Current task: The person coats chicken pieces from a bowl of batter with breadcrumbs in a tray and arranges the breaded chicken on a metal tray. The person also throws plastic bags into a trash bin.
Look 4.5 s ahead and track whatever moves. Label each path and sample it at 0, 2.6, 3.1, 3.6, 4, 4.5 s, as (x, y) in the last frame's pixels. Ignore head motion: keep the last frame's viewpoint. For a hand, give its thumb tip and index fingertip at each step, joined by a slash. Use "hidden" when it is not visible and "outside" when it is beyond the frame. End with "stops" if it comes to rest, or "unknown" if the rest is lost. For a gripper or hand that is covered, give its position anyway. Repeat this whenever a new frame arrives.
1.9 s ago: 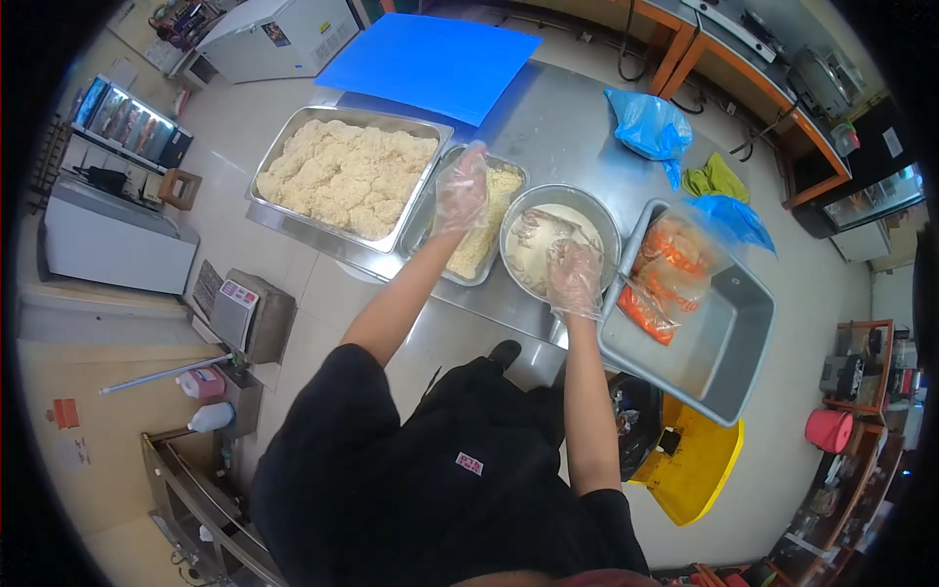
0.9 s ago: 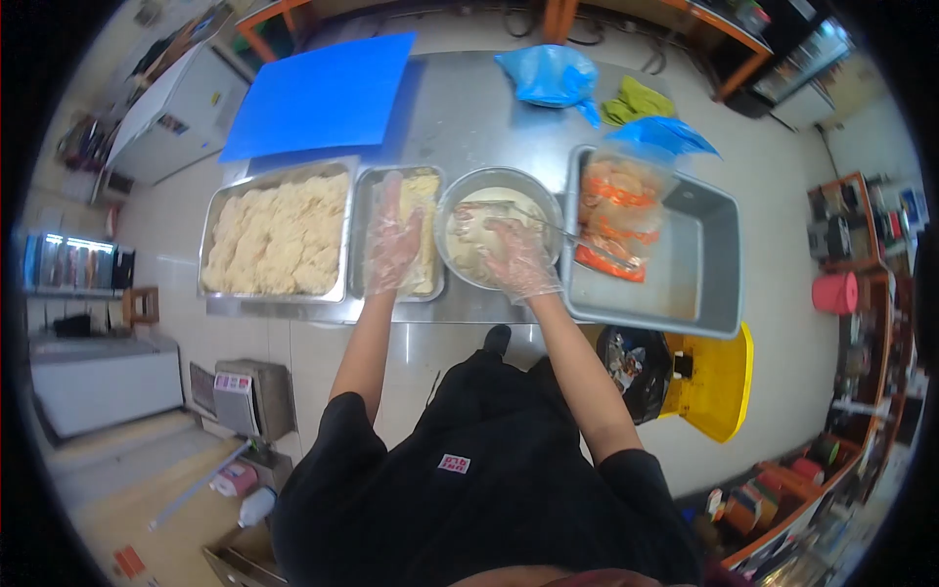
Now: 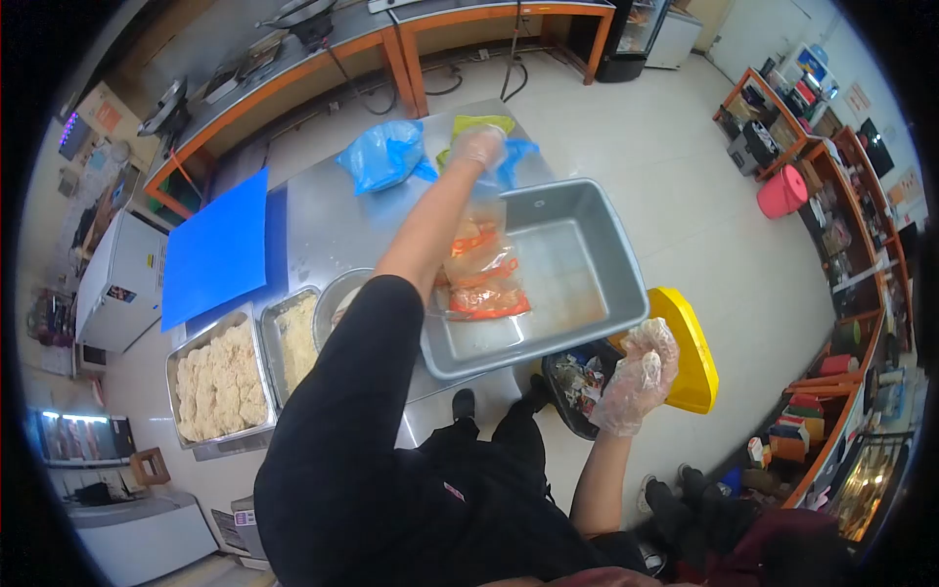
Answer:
empty blue plastic bag: (509, 158) (306, 334) (290, 404) (305, 392) (292, 377) (254, 364)
left hand: (501, 144)/(495, 140) (233, 333)/(240, 334) (220, 380)/(220, 369) (338, 431)/(289, 421) (286, 412)/(280, 404) (221, 378)/(227, 372)

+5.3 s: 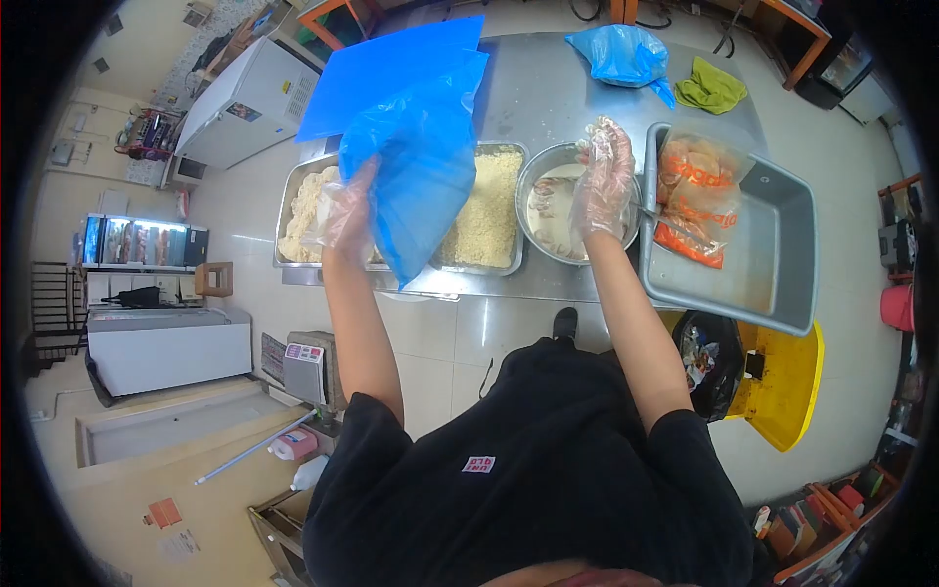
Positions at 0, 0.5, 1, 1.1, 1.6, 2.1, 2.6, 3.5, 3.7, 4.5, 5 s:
empty blue plastic bag: (415, 166) (408, 175) (404, 185) (406, 187) (418, 201) (418, 195) (408, 173) (382, 139) (509, 100) (772, 409) (721, 368)
left hand: (375, 151)/(381, 151) (362, 163)/(364, 155) (357, 178)/(356, 167) (359, 181)/(359, 170) (379, 186)/(380, 177) (378, 176)/(383, 166) (367, 152)/(370, 147) (322, 151)/(324, 138) (446, 103)/(433, 76) (862, 372)/(876, 337) (742, 158)/(682, 109)
right hand: (594, 138)/(602, 123) (596, 143)/(603, 126) (592, 146)/(597, 131) (591, 146)/(596, 131) (586, 151)/(593, 134) (589, 149)/(596, 132) (598, 148)/(604, 132) (642, 153)/(650, 136) (734, 191)/(758, 154) (776, 427)/(783, 428) (716, 362)/(720, 360)

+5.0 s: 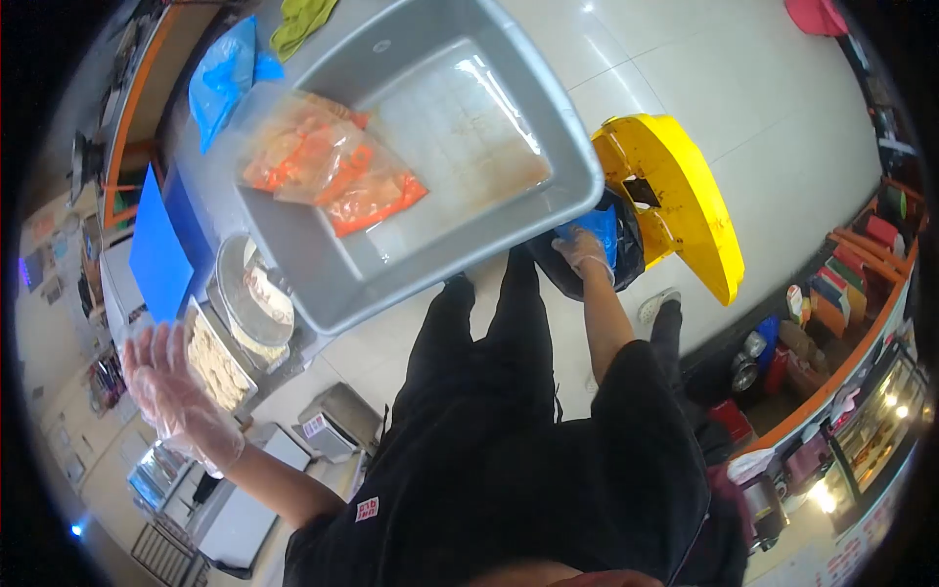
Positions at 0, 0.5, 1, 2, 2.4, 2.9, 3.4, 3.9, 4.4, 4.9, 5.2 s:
empty blue plastic bag: (594, 229) (550, 246) stops
battered chicken piece: hidden hidden hidden hidden hidden hidden hidden hidden (233, 315) (283, 302) (287, 295)
left hand: (140, 370)/(130, 335) (190, 401)/(183, 391) (250, 329)/(226, 321) (254, 322)/(235, 308) (263, 338)/(240, 328) (243, 303)/(228, 288) (249, 330)/(229, 317) (251, 342)/(232, 334) stops
right hand: (563, 244)/(576, 232) (603, 298)/(618, 276) (413, 442)/(441, 382) (166, 330)/(159, 290) (179, 327)/(174, 289) (188, 336)/(183, 299) (253, 323)/(249, 313) (270, 312)/(269, 298) (236, 322)/(227, 306) (277, 305)/(275, 286) (281, 298)/(276, 280)

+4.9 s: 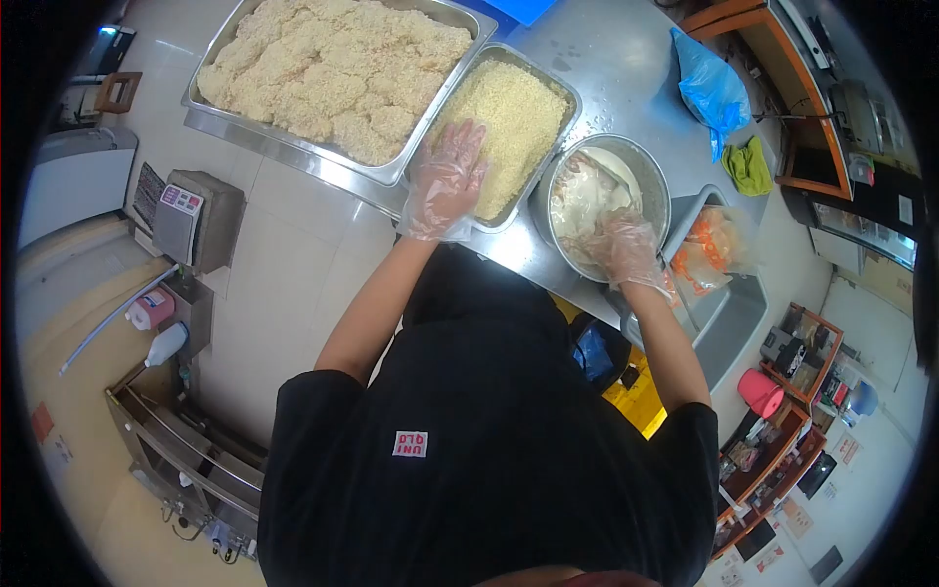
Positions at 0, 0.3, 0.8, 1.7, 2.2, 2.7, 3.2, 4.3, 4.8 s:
battered chicken piece: (599, 244) (594, 236) (592, 236) (659, 215) (633, 221) (619, 213) (621, 209) (635, 214) (620, 201)
left hand: (483, 164)/(484, 127) (481, 162)/(481, 128) (481, 163)/(481, 129) (488, 173)/(490, 137) (508, 136)/(495, 91) (552, 139)/(550, 106) (524, 175)/(532, 136) (505, 180)/(507, 134) (493, 188)/(468, 130)
right hand: (593, 234)/(607, 226) (587, 227)/(598, 213) (584, 230)/(594, 211) (668, 222)/(678, 209) (638, 235)/(649, 214) (623, 228)/(637, 204) (625, 223)/(639, 199) (647, 231)/(660, 217) (632, 215)/(644, 197)

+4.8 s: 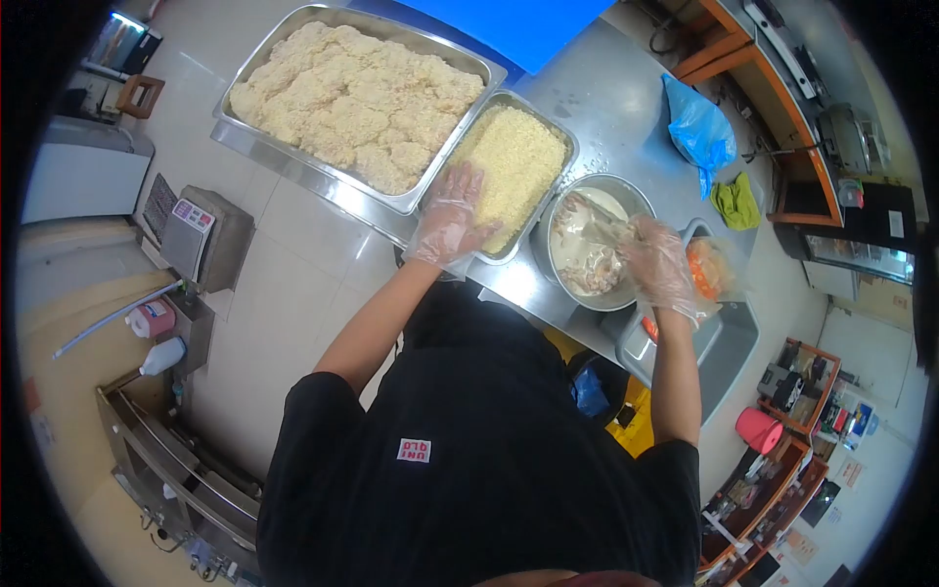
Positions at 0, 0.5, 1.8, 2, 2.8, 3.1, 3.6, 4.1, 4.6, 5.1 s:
battered chicken piece: (613, 233) (546, 137) (512, 153) (512, 153) (517, 163) hidden hidden hidden hidden hidden
left hand: (498, 222)/(478, 169) (500, 239)/(456, 178) (476, 196)/(454, 169) (495, 175)/(478, 152) (516, 191)/(502, 156) (484, 183)/(477, 156) (511, 174)/(485, 140) (546, 176)/(533, 132) (496, 173)/(487, 147) (510, 179)/(498, 151)
right hand: (623, 243)/(634, 227) (563, 135)/(571, 132) (606, 224)/(613, 209) stops

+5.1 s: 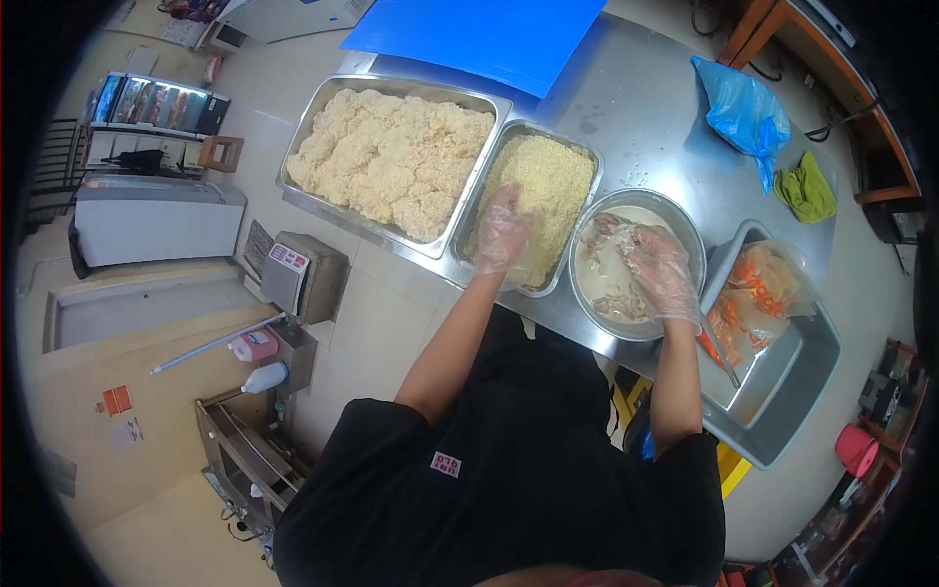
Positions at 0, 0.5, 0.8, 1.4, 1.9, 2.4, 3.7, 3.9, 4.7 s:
left hand: (533, 212)/(518, 185) (521, 226)/(515, 201) (531, 210)/(527, 187) (571, 211)/(548, 168) (557, 174)/(528, 140) (557, 164)/(529, 132) (564, 189)/(537, 151) (564, 193)/(540, 153) (538, 219)/(555, 183)

